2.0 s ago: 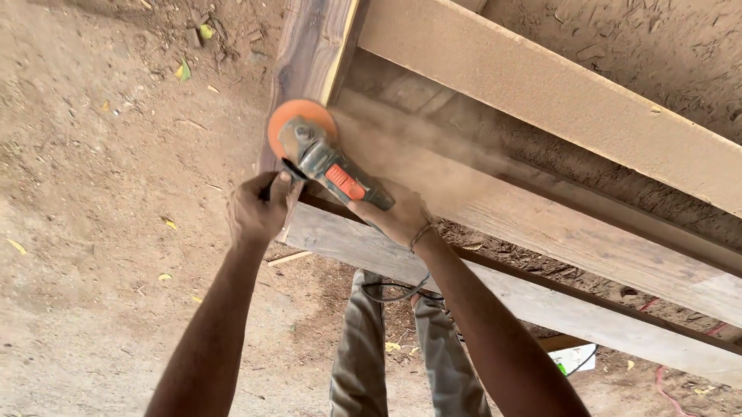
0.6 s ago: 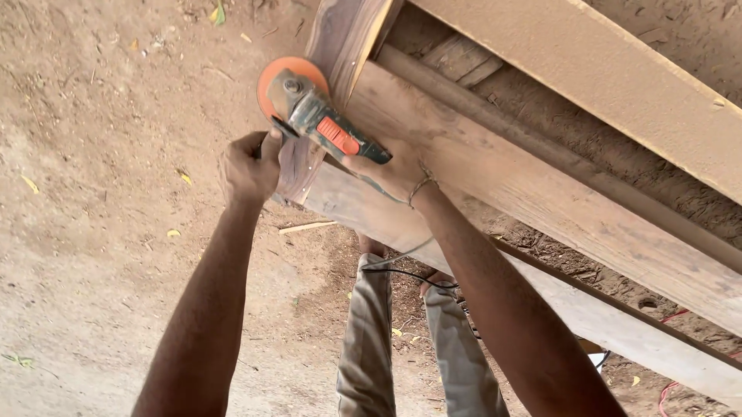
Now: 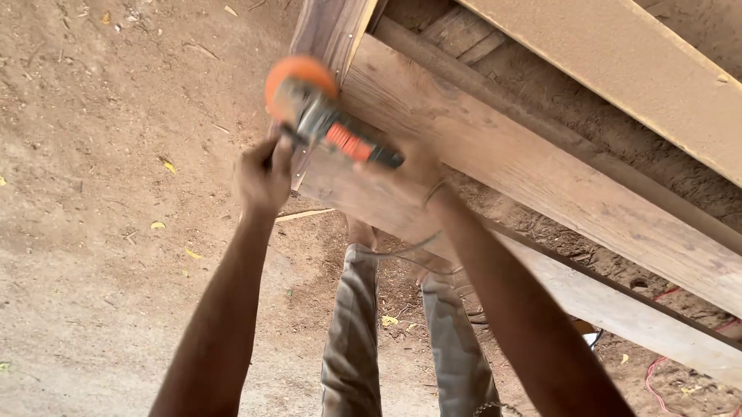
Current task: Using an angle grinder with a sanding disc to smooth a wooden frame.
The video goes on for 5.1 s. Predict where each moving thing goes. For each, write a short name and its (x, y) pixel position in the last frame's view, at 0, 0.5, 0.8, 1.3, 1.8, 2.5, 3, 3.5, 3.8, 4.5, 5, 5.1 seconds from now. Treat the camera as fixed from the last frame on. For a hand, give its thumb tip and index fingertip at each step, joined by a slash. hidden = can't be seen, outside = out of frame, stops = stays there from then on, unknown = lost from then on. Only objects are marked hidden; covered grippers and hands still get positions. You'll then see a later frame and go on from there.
angle grinder with orange sanding disc: (325, 123) (349, 93) (316, 150) (338, 95) (286, 162) (276, 167) (294, 153) (302, 148) (326, 143) (326, 190) (316, 204) (303, 188)
left hand: (286, 138)/(291, 156) (304, 100)/(300, 123) (281, 166)/(282, 173) (287, 103)/(282, 121) (251, 175)/(251, 180) (245, 184)/(250, 192) (255, 166)/(255, 173) (263, 164)/(267, 168) (279, 152)/(277, 163) (281, 203)/(281, 199) (279, 219)/(274, 212) (271, 206)/(266, 199)
right hand: (357, 170)/(371, 158) (375, 145)/(382, 141) (348, 196)/(361, 183) (359, 157)/(371, 146) (319, 207)/(328, 182) (310, 213)/(322, 191) (327, 198)/(336, 186) (340, 193)/(357, 185) (352, 191)/(362, 174) (357, 232)/(366, 209) (344, 245)/(359, 215) (338, 232)/(353, 195)

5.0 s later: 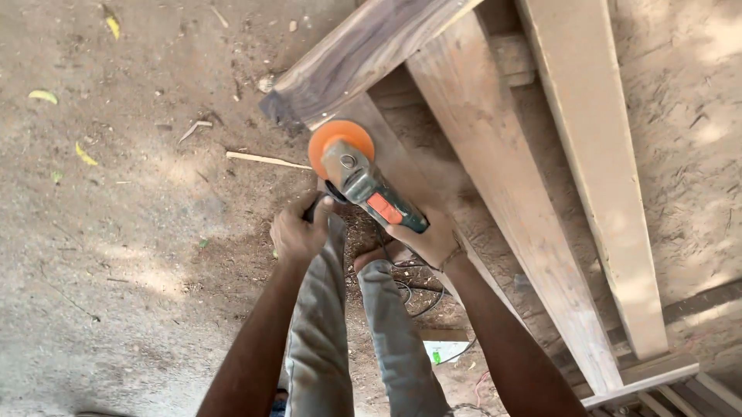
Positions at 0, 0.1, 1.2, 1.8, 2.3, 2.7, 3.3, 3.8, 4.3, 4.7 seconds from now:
angle grinder with orange sanding disc: (364, 186) (357, 168) (391, 183) (478, 242) (500, 281) (404, 186) (486, 249) (436, 180) (495, 248) (453, 186)
left hand: (326, 193)/(318, 186) (323, 179)/(314, 173) (360, 190)/(352, 185) (455, 241)/(443, 237) (480, 274)/(465, 273) (374, 187)/(363, 190) (456, 246)/(443, 245) (397, 178)/(388, 186) (469, 244)/(457, 240) (424, 189)/(409, 187)
right hand: (389, 226)/(399, 204) (387, 214)/(399, 185) (411, 233)/(420, 219) (486, 283)/(490, 269) (494, 315)/(489, 304) (428, 239)/(436, 218) (485, 292)/(486, 280) (459, 234)/(467, 215) (499, 293)/(502, 279) (475, 241)/(480, 223)

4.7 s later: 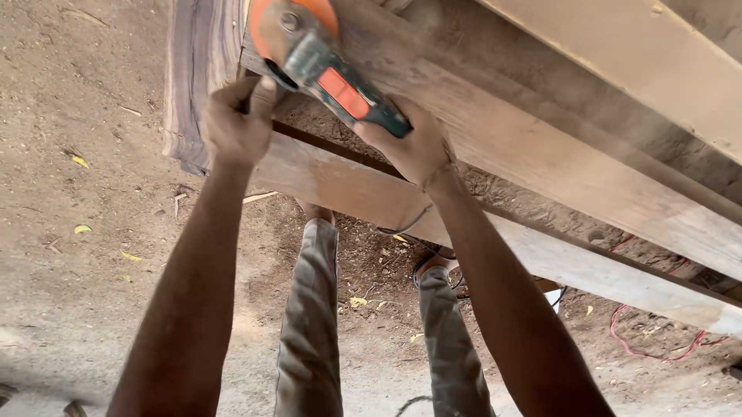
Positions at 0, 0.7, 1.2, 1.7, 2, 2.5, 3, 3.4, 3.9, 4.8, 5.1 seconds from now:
angle grinder with orange sanding disc: (318, 67) (417, 126) (492, 201) (345, 148) (360, 131) (447, 167) (484, 179) (537, 203) (424, 174) (453, 187) (489, 200)
left hand: (281, 83)/(274, 90) (379, 127)/(367, 135) (462, 194)/(453, 191) (307, 153)/(301, 153) (320, 136)/(312, 135) (416, 169)/(404, 167) (457, 179)/(443, 179) (520, 196)/(504, 196) (396, 172)/(386, 169) (425, 188)/(413, 187) (465, 200)/(452, 200)
right hand: (364, 132)/(379, 111) (445, 180)/(455, 163) (496, 249)/(504, 229) (375, 206)/(393, 171) (391, 191)/(405, 159) (467, 219)/(480, 195) (499, 230)/(509, 210) (538, 248)/(540, 237) (433, 228)/(438, 211) (467, 238)/(474, 222) (499, 247)/(504, 235)

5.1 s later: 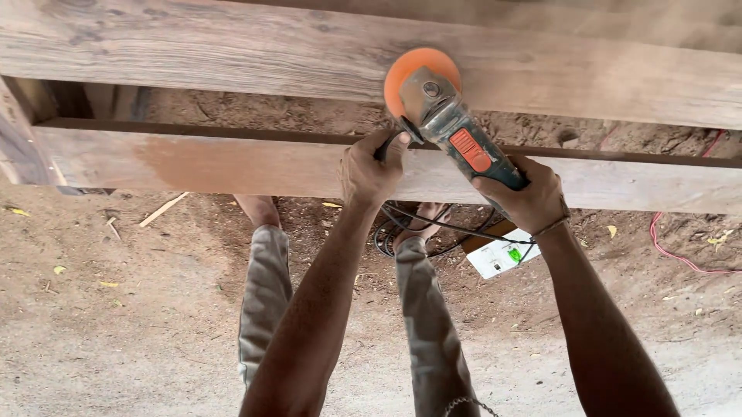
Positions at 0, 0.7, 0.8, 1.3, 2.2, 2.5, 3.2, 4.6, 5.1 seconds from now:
angle grinder with orange sanding disc: (449, 124) (574, 152) (598, 160) (431, 143) (127, 78) (237, 61) (501, 77) (450, 101) (484, 117)
left hand: (408, 134)/(400, 138) (545, 150)/(531, 154) (573, 151)/(550, 159) (414, 128)/(390, 134) (81, 82)/(88, 87) (178, 71)/(174, 64) (459, 81)/(445, 85) (420, 80)/(404, 81) (453, 103)/(442, 102)
right hand: (477, 183)/(493, 165) (579, 207)/(584, 203) (588, 215)/(582, 209) (425, 198)/(419, 187) (183, 157)/(221, 133) (272, 140)/(298, 124) (521, 141)/(532, 132) (453, 165)/(441, 154) (485, 184)/(480, 174)

